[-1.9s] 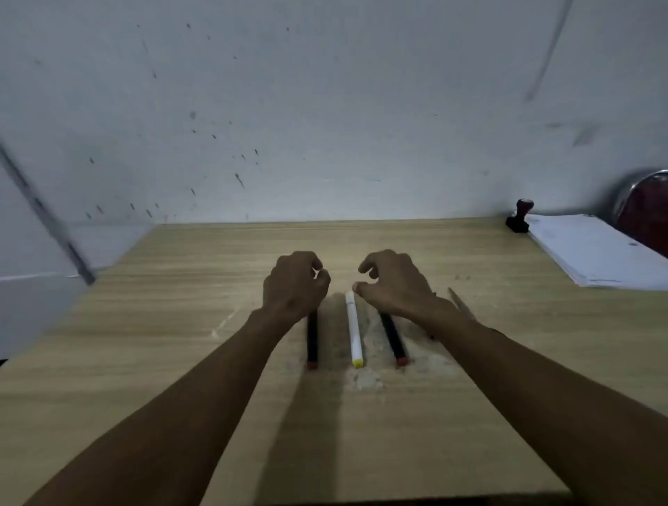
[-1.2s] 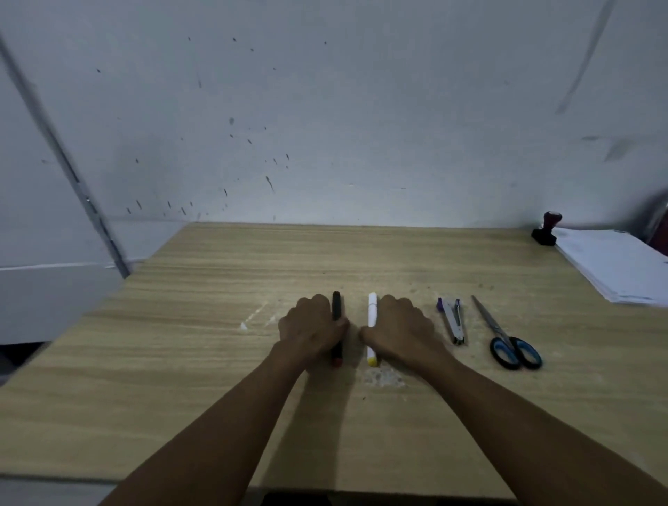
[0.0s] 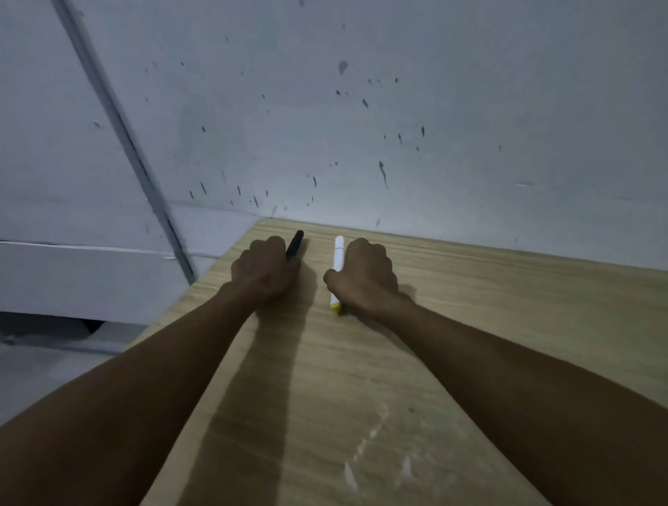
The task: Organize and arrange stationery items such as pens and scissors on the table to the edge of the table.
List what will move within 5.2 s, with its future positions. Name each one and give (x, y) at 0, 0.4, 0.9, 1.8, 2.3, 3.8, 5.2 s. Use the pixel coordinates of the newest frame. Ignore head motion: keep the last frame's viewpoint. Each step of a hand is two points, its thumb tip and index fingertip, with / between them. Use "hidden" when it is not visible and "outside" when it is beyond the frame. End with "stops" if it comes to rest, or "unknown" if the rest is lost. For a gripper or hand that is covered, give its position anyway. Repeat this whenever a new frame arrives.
black marker with red end: (292, 250) (291, 234) (290, 233) (287, 243) stops
white marker with yellow end: (337, 273) (320, 254) (316, 250) stops
black marker with red end: outside outside outside outside outside (395, 328) (350, 233)
small purple and silver stapler: outside outside outside outside outside (499, 374) (378, 245)
left hand: (294, 255)/(279, 256) (291, 240)/(277, 236) (293, 239)/(277, 236) (326, 252)/(320, 247) (602, 436)/(578, 443) (401, 331)/(387, 331) (350, 250)/(338, 238)
right hand: (337, 276)/(348, 269) (322, 259)/(321, 257) (320, 250)/(319, 261) (368, 287)/(391, 286) outside (484, 378)/(518, 386) (370, 249)/(391, 250)

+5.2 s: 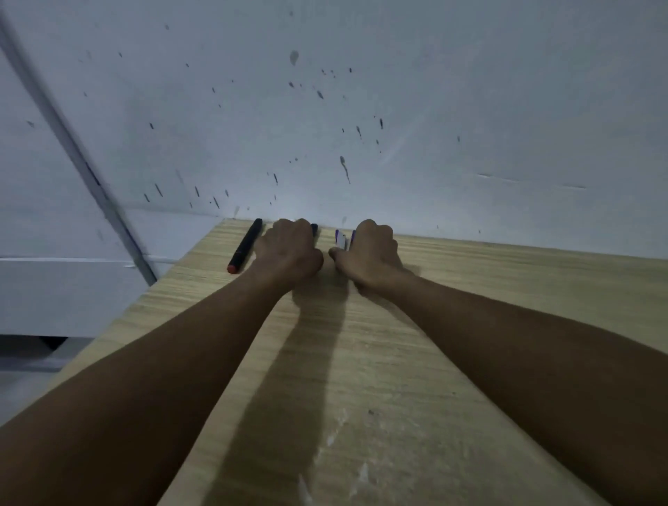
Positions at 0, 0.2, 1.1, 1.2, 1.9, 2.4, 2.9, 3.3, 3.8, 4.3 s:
black marker with red end: (313, 232) (314, 255) stops
scissors with blue and black handles: hidden hidden outside outside outside (566, 480) (426, 250) (423, 266) (417, 288) (417, 288)
left hand: (313, 249)/(300, 237) (326, 246)/(312, 249) outside outside outside (482, 382)/(506, 410) (397, 264)/(393, 262) (391, 256)/(380, 250) (432, 250)/(413, 249) outside
right hand: (334, 247)/(355, 247) (369, 274)/(390, 264) outside outside outside (572, 453)/(573, 439) (528, 338)/(520, 315) (524, 317)/(519, 299) (581, 332)/(574, 311) outside

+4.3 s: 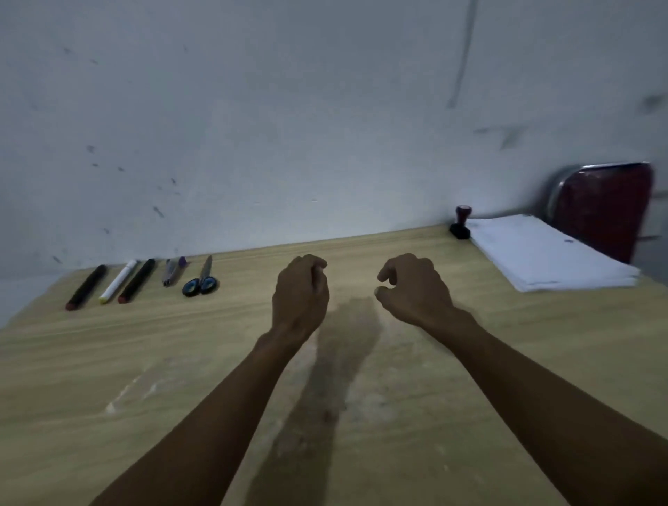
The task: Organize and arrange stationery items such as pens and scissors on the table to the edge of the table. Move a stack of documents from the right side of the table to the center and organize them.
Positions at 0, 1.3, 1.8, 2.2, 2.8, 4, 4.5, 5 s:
stack of white documents: (543, 254) (544, 258) (538, 257) (546, 253) (538, 214) (288, 270) (284, 269) (272, 288)
white printed document with ink spots: hidden hidden hidden hidden (552, 208) (279, 270) (276, 270) (264, 291)
left hand: (315, 266)/(325, 263) (534, 253)/(535, 251) unknown
right hand: (379, 289)/(378, 275) (574, 270)/(620, 263) (571, 270)/(621, 264) (576, 271)/(630, 264) (584, 224)/(582, 239) (325, 258)/(339, 240) (317, 281)/(325, 260) (322, 279)/(321, 249)

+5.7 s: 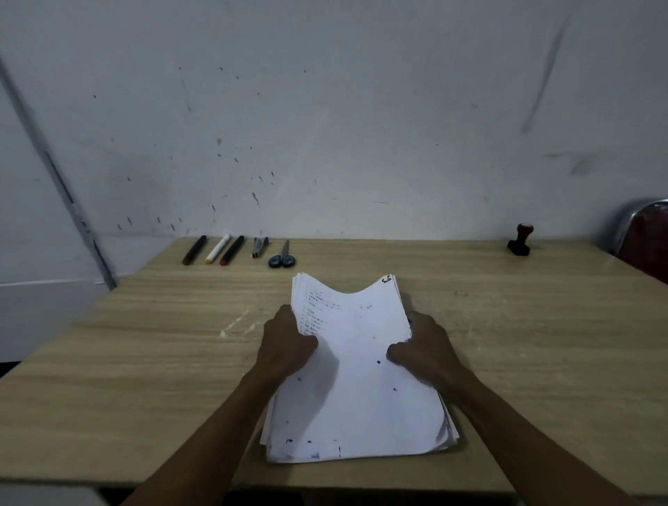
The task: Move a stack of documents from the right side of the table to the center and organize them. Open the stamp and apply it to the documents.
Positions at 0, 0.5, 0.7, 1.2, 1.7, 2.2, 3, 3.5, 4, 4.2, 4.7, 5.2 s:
rubber stamp with red handle: (521, 240) (521, 240) (521, 240) (521, 240) (521, 240) (521, 240) (508, 253) (479, 285) (483, 323) (486, 325) (493, 330) (495, 323)
left hand: (309, 337)/(300, 322) (309, 341)/(290, 317) (309, 339)/(292, 320) (365, 307)/(362, 292) (468, 283)/(467, 267) (493, 263)/(492, 246) (485, 269)/(475, 246) (490, 314)/(481, 288) (495, 358)/(481, 323) (493, 361)/(486, 333) (492, 361)/(487, 333) (505, 353)/(497, 331)
right hand: (395, 353)/(403, 344) (389, 355)/(404, 333) (390, 355)/(403, 333) (420, 325)/(429, 308) (495, 288)/(501, 281) (520, 260)/(536, 252) (498, 260)/(510, 267) (462, 298)/(475, 302) (470, 301)/(474, 298) (475, 301)/(477, 306) (479, 303)/(480, 317) (486, 293)/(485, 307)

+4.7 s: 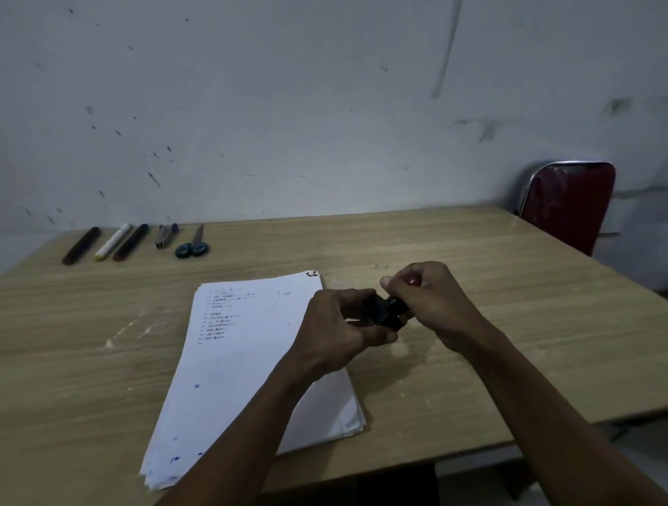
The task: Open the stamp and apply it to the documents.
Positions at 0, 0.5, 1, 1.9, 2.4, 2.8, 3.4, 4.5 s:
rubber stamp with red handle: (398, 300) (401, 293) (425, 287) (381, 300) (307, 318) (293, 325) hidden (326, 294)
black stamp cover: hidden (379, 309) (370, 313) (381, 328) stops
left hand: (394, 333)/(391, 305) (407, 324)/(399, 302) (390, 334)/(371, 293) (326, 299)/(312, 271) (234, 320)/(231, 312) (192, 314)/(195, 307) (181, 315)/(188, 309) (193, 321)/(192, 314)
right hand: (384, 275)/(386, 289) (392, 264)/(392, 278) (418, 258)/(418, 271) (379, 271)/(386, 286) (299, 291)/(310, 305) (287, 297)/(296, 306) (292, 300)/(298, 295) (317, 288)/(335, 271)

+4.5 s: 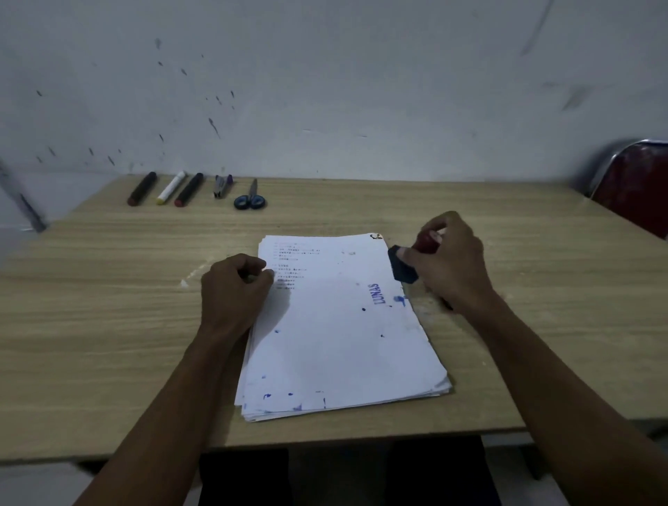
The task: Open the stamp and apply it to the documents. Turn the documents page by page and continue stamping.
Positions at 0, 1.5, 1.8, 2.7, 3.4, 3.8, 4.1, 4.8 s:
rubber stamp with red handle: (412, 257) (461, 278) stops
white printed document with ink spots: (332, 323) (334, 322) (326, 319) (320, 315) (201, 317) (162, 323) (156, 330) (136, 328)
left hand: (268, 271)/(266, 264) (302, 283)/(261, 283) (286, 271)/(256, 280) (258, 263)/(257, 266) (152, 285)/(138, 265) (102, 294)/(86, 264) (188, 288)/(159, 267) (209, 282)/(183, 258)
right hand: (401, 249)/(421, 234) (441, 279)/(470, 238) (440, 279)/(475, 241) (385, 282)/(402, 268) (269, 287)/(281, 293) (220, 298)/(233, 267) (213, 292)/(232, 259) (283, 280)/(293, 263)

